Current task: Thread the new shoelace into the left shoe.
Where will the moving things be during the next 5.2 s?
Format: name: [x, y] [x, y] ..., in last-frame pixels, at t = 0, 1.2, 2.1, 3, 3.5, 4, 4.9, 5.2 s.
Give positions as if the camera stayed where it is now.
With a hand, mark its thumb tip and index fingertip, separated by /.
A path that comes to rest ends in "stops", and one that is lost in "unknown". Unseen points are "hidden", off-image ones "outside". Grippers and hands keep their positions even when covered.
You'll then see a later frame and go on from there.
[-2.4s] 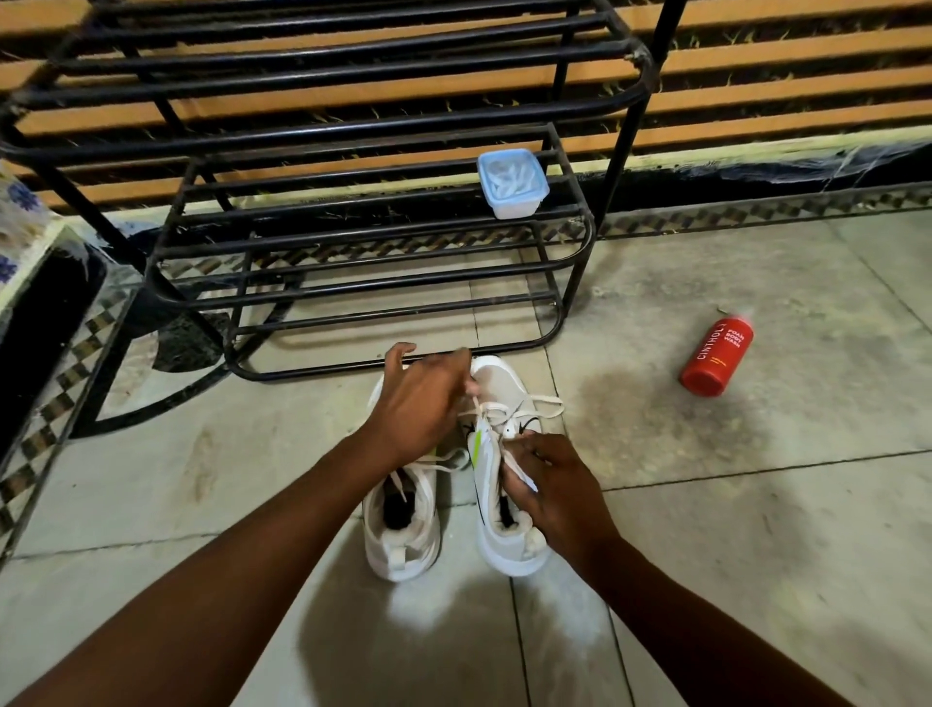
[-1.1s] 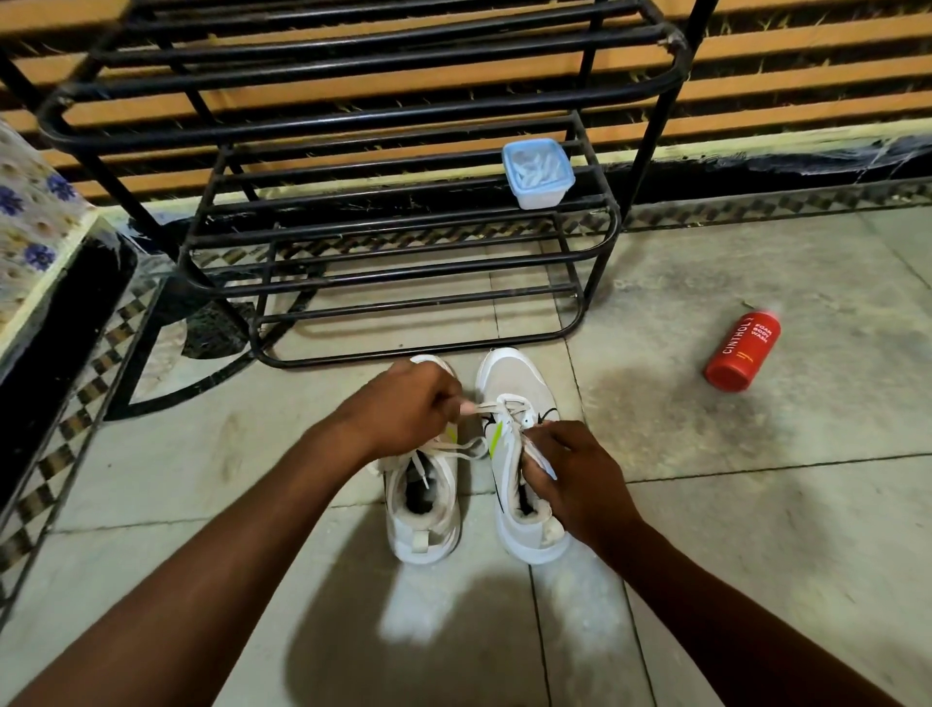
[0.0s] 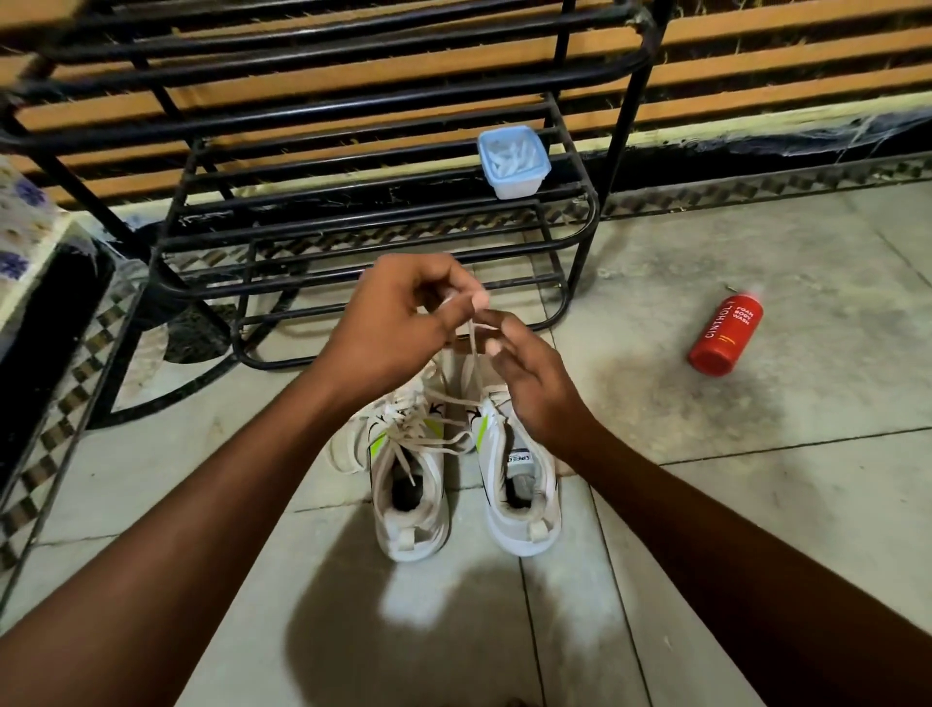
white shoelace: [475, 357] [485, 356] [492, 378] [502, 378] [498, 379] stops
left hand: [483, 295]/[481, 305] [316, 379]/[323, 377] [495, 397]/[482, 402] [504, 398]/[494, 412] [514, 408]/[511, 409] [511, 410]/[508, 407] [510, 407]/[507, 404] [510, 416]/[508, 397]
right hand: [486, 342]/[467, 320] [576, 320]/[572, 323] [523, 457]/[528, 414] [551, 431]/[544, 403] [546, 432]/[541, 404] [524, 445]/[536, 399] [537, 399]/[525, 403] [537, 400]/[527, 405]

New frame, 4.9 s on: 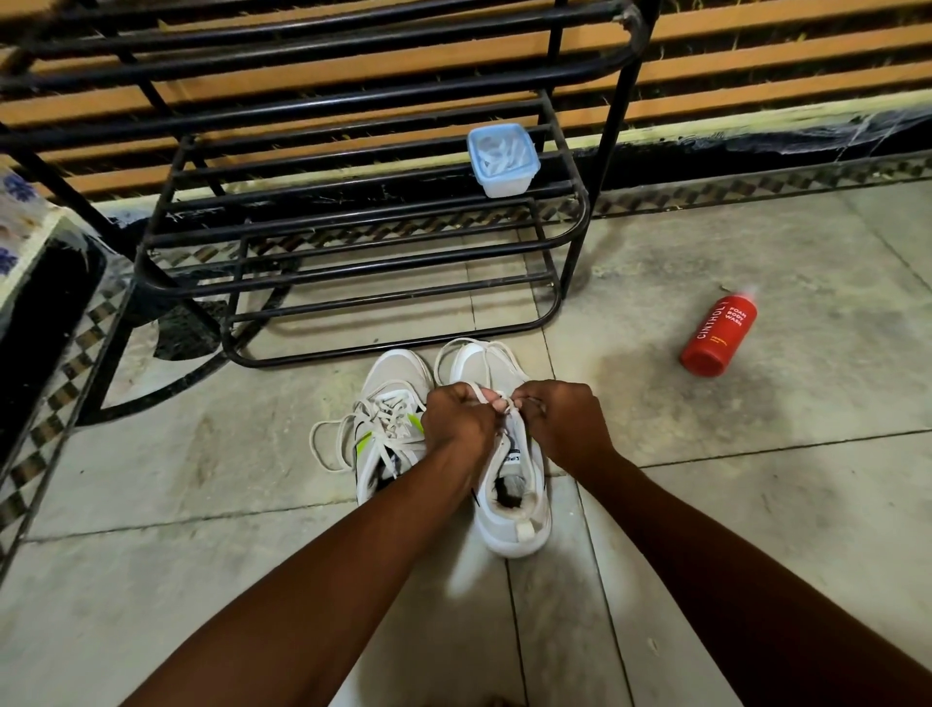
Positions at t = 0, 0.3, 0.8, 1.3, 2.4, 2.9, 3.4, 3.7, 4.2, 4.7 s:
white shoelace: [484, 379] [486, 385] [488, 382] [489, 385] [525, 392] [539, 398] [517, 386] [532, 401] [559, 353] [536, 386]
left hand: [499, 406]/[496, 403] [499, 415]/[496, 396] [487, 414]/[494, 405] [499, 410]/[491, 412] [497, 421]/[478, 399] [498, 423]/[472, 399] [491, 426]/[479, 400] stops
right hand: [525, 398]/[514, 402] [525, 399]/[516, 404] [523, 409]/[515, 408] [523, 405]/[515, 405] [596, 396]/[591, 371] [620, 370]/[626, 354] [577, 355]/[566, 362] [566, 360]/[567, 374] [580, 324]/[570, 337] [575, 348]/[561, 355]

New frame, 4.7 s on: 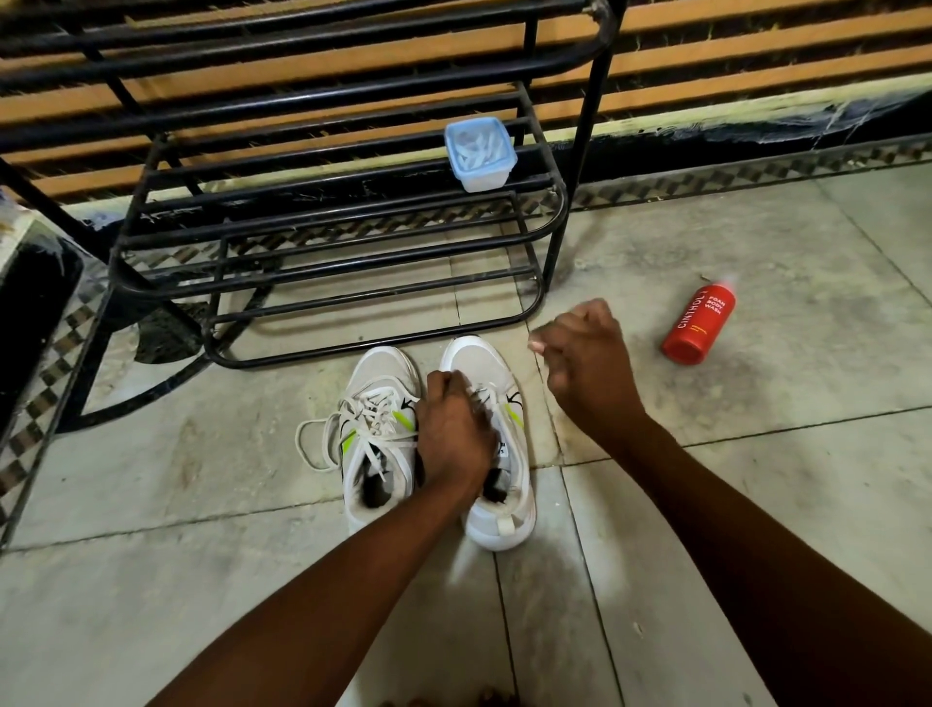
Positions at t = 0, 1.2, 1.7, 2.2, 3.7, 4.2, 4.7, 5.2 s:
white shoelace: [517, 379] [517, 379] [549, 343] [534, 341] [565, 372] [532, 382] [485, 386] [467, 398]
left hand: [479, 426]/[470, 397] [471, 416]/[472, 397] [548, 351]/[548, 346] [485, 320]/[497, 320] [546, 345]/[551, 345] [500, 452]/[482, 415] [456, 441]/[465, 434] [453, 436]/[457, 415]
right hand: [555, 340]/[541, 348] [555, 364]/[551, 367] [581, 318]/[576, 319] [633, 422]/[616, 418] [588, 413]/[584, 416] [540, 404]/[550, 406] [474, 398]/[488, 400] [472, 415]/[487, 408]

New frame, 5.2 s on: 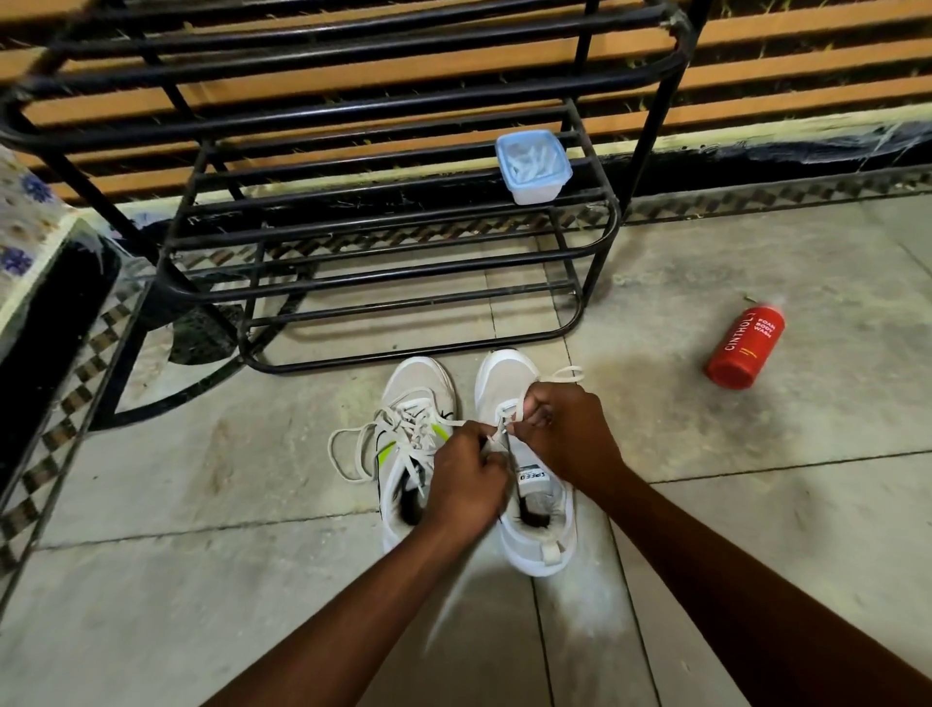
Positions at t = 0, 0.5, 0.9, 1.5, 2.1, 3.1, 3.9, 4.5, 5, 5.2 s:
left hand: [495, 453]/[498, 431] [497, 461]/[508, 437] [498, 460]/[512, 453] [505, 461]/[522, 442] [498, 438]/[507, 431] [425, 368]/[447, 355] [464, 368]/[472, 371] [490, 388]/[502, 402] [511, 430]/[496, 424] [508, 401]/[486, 417]
right hand: [514, 431]/[530, 426] [516, 435]/[522, 432] [519, 437]/[533, 435] [508, 426]/[517, 431] [522, 437]/[524, 424] [539, 464]/[539, 441] [536, 469]/[538, 443] [537, 462]/[535, 445] [537, 457]/[539, 441] [539, 459]/[539, 438]

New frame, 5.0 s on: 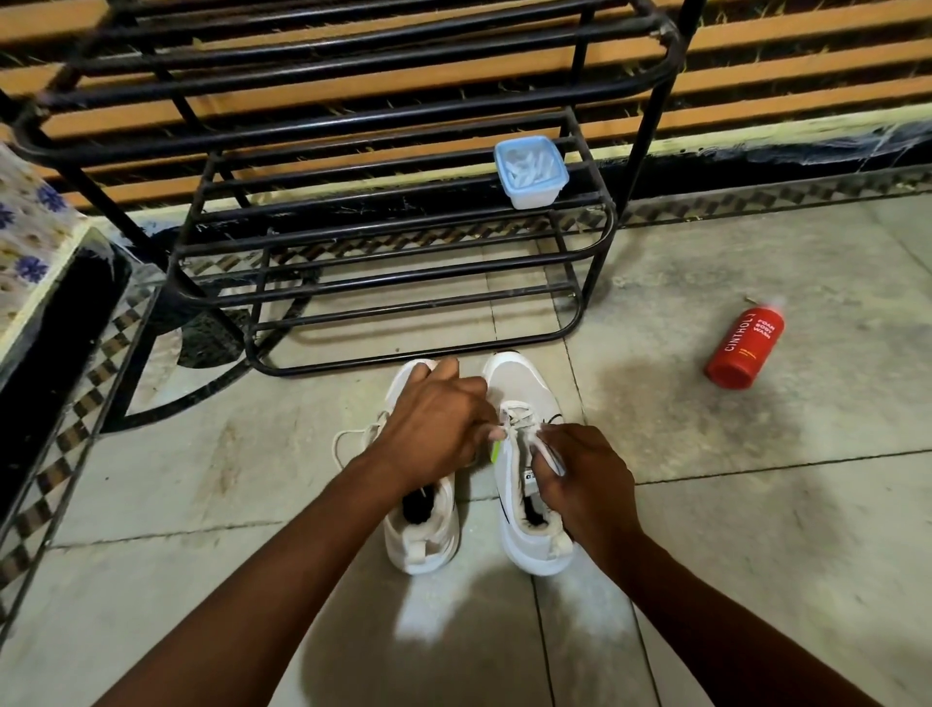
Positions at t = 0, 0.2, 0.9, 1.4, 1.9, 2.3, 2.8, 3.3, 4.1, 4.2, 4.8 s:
white shoelace: [511, 415] [511, 413] [511, 418] [492, 379] [453, 338] [470, 367] [507, 385] [511, 395] [522, 397] stops
left hand: [510, 430]/[496, 425] [507, 401]/[486, 418] [486, 420]/[481, 420] [495, 326]/[500, 327] [346, 377]/[354, 382] [323, 425]/[317, 443] [460, 413]/[455, 414] [512, 431]/[500, 434] [530, 425]/[520, 432] [528, 426]/[520, 432] [525, 432]/[526, 426]
right hand: [537, 457]/[539, 442] [539, 460]/[539, 439] [535, 460]/[541, 445] [498, 403]/[498, 346] [564, 301]/[560, 309] [556, 320]/[557, 319] [565, 365]/[565, 354] [542, 466]/[546, 423] [566, 456]/[559, 422] [564, 455]/[557, 422] [556, 458]/[552, 427]

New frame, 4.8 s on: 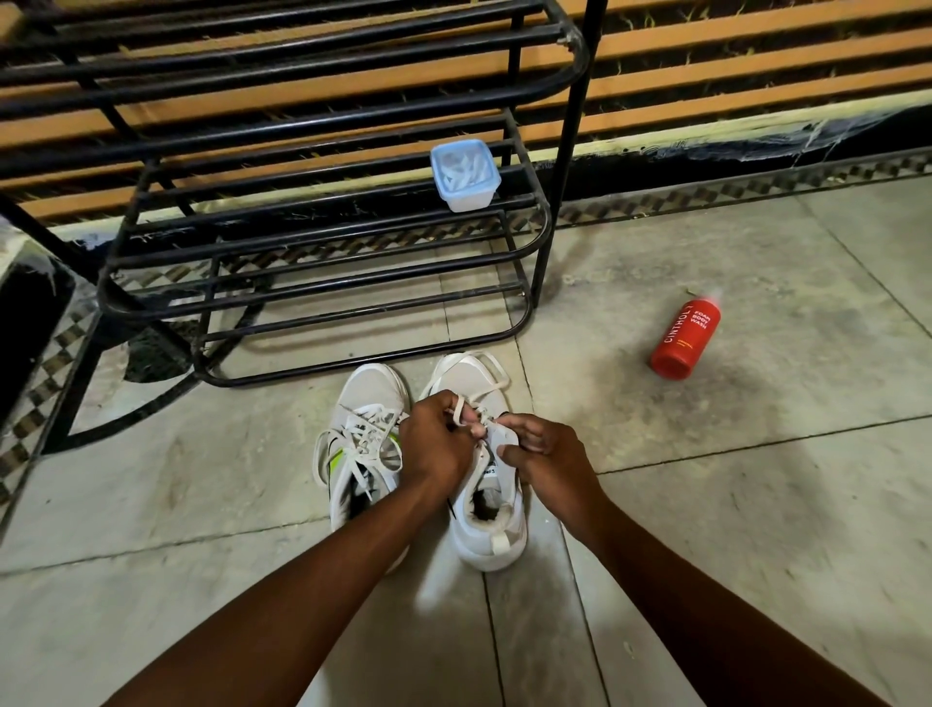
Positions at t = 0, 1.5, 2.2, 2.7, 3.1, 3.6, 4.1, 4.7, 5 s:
white shoelace: [469, 395] [508, 399] [483, 396] [504, 358] [503, 428] [519, 396] [540, 373] [506, 362] [504, 375]
left hand: [473, 431]/[472, 425] [468, 440]/[455, 423] [465, 443]/[457, 422] [455, 444]/[456, 421] [471, 440]/[456, 424] [465, 441]/[456, 423] [498, 411]/[501, 364] [451, 345]/[465, 349] [425, 352]/[433, 353]
right hand: [502, 454]/[497, 424] [563, 365]/[567, 357] [566, 347]/[558, 362] [530, 317]/[519, 337] [539, 443]/[530, 437] [560, 379]/[538, 377] [556, 352]/[550, 344] [594, 404]/[586, 412] [653, 438]/[645, 435]

